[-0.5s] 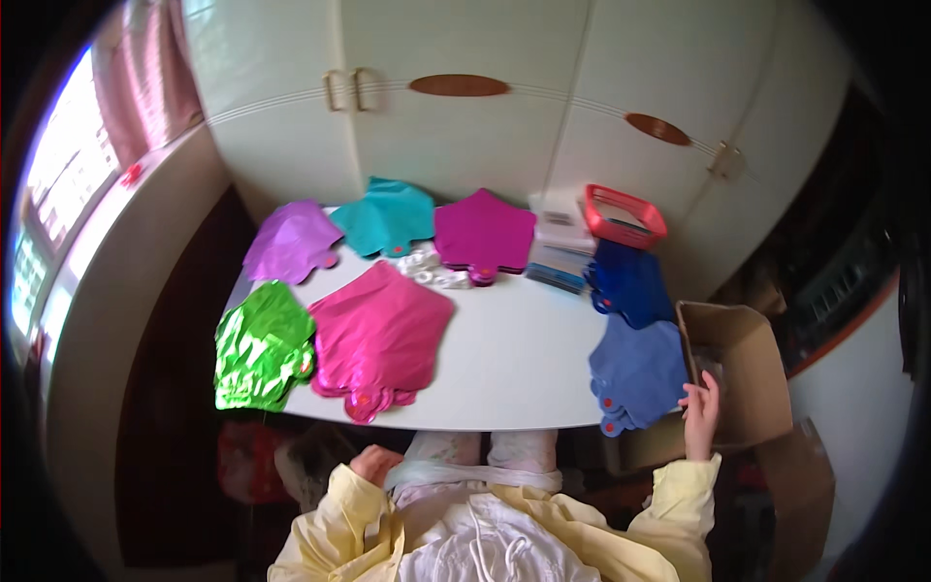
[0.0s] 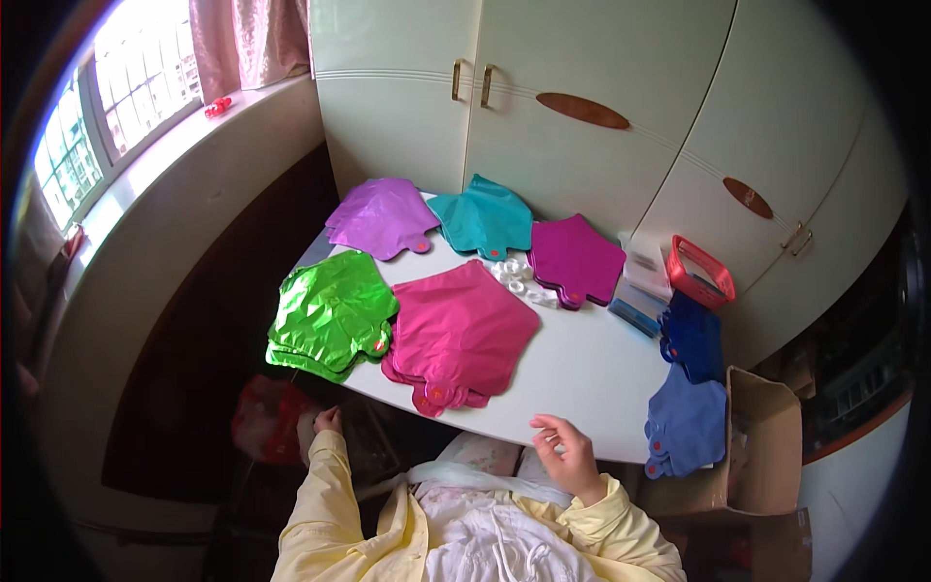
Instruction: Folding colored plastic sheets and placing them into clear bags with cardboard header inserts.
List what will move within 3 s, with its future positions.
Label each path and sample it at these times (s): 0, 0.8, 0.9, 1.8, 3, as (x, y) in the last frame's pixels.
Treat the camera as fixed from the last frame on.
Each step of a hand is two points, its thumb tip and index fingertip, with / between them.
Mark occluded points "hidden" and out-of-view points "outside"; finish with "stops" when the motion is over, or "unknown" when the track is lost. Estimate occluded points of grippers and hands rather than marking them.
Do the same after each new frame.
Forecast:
left hand: (338, 409)/(336, 404) (332, 406)/(339, 407) (330, 409)/(334, 410) (407, 301)/(414, 286) (419, 295)/(414, 294)
right hand: (537, 438)/(538, 417) (546, 308)/(546, 296) (517, 316)/(517, 302) (463, 361)/(463, 343) (401, 377)/(413, 358)

